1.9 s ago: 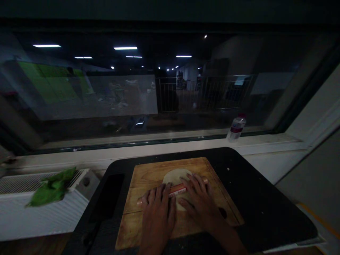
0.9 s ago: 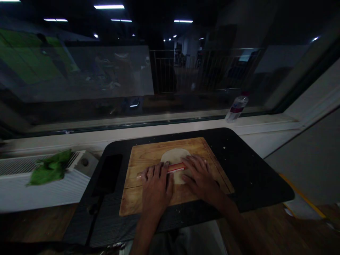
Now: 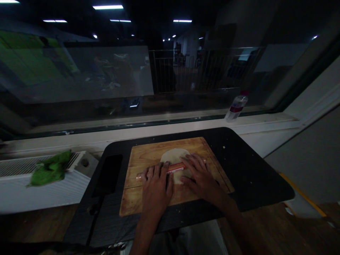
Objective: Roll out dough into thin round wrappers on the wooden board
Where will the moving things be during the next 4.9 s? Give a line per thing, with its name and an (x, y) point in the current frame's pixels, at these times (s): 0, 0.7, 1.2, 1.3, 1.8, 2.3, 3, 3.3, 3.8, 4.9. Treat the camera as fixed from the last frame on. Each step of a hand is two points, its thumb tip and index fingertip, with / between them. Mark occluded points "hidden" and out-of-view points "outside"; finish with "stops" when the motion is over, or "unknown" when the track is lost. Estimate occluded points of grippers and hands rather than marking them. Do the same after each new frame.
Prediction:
wooden rolling pin with red label: (172, 168) (173, 169) (171, 177) (171, 177) (172, 172) (171, 176) (169, 171) (167, 169) (166, 165) (168, 160)
left hand: (169, 174)/(168, 163) (170, 174)/(170, 164) (164, 179)/(173, 166) (164, 179)/(173, 165) (165, 178)/(172, 164) (165, 179)/(173, 165) (165, 176)/(172, 166) (165, 173)/(169, 166) (163, 169)/(165, 161) (151, 159)/(147, 155)
right hand: (181, 176)/(179, 158) (186, 182)/(182, 164) (182, 208)/(185, 182) (180, 206)/(182, 181) (185, 171)/(185, 157) (183, 193)/(180, 172) (175, 167)/(174, 159) (173, 164)/(174, 157) (170, 161)/(172, 157) (182, 152)/(181, 151)

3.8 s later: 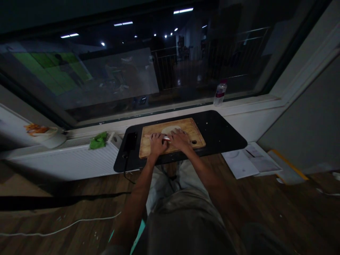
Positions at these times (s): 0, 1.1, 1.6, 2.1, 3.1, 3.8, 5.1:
wooden rolling pin with red label: (166, 137) (168, 135) (172, 133) stops
left hand: (165, 140)/(166, 136) (156, 134)/(154, 132) (164, 129)/(161, 129) (163, 129)/(163, 131) (157, 128)/(160, 130) (159, 128)/(161, 131) (160, 131)/(162, 131)
right hand: (168, 133)/(171, 133) (177, 129)/(178, 130) (182, 125)/(183, 126) stops

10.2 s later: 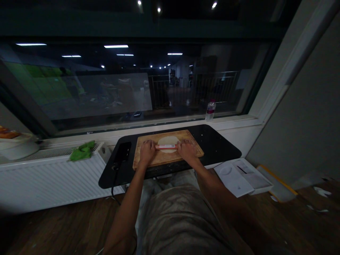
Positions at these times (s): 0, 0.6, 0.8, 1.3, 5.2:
wooden rolling pin with red label: (168, 147) (168, 145) (168, 146) (167, 147) (168, 136)
left hand: (152, 141)/(155, 145) (153, 141)/(154, 146) (153, 142)/(155, 146) (154, 142)/(155, 147) (161, 141)/(160, 140)

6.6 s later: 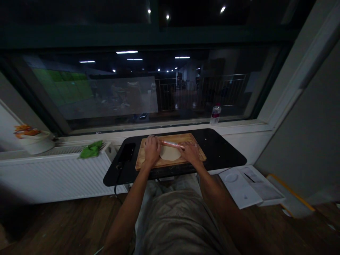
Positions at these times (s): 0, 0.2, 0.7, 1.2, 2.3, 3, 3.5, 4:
left hand: (159, 141)/(159, 139) (161, 144)/(162, 145) stops
right hand: (178, 146)/(180, 145) (181, 144)/(181, 145) (179, 139)/(178, 137) (180, 143)/(179, 142) (180, 140)/(178, 139) (181, 140)/(181, 141) (179, 136)/(180, 136) (181, 140)/(181, 140)

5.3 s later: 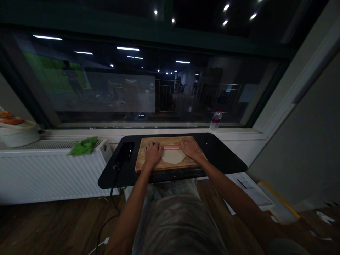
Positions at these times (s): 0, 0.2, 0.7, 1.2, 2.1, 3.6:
wooden rolling pin with red label: (172, 147) (172, 147) (172, 150) (171, 154) (169, 149) (173, 155)
right hand: (181, 143)/(182, 144) (182, 145)/(183, 143) (180, 152)/(180, 147) (179, 162)/(177, 154) (166, 142)/(168, 144) (163, 152)/(166, 149)

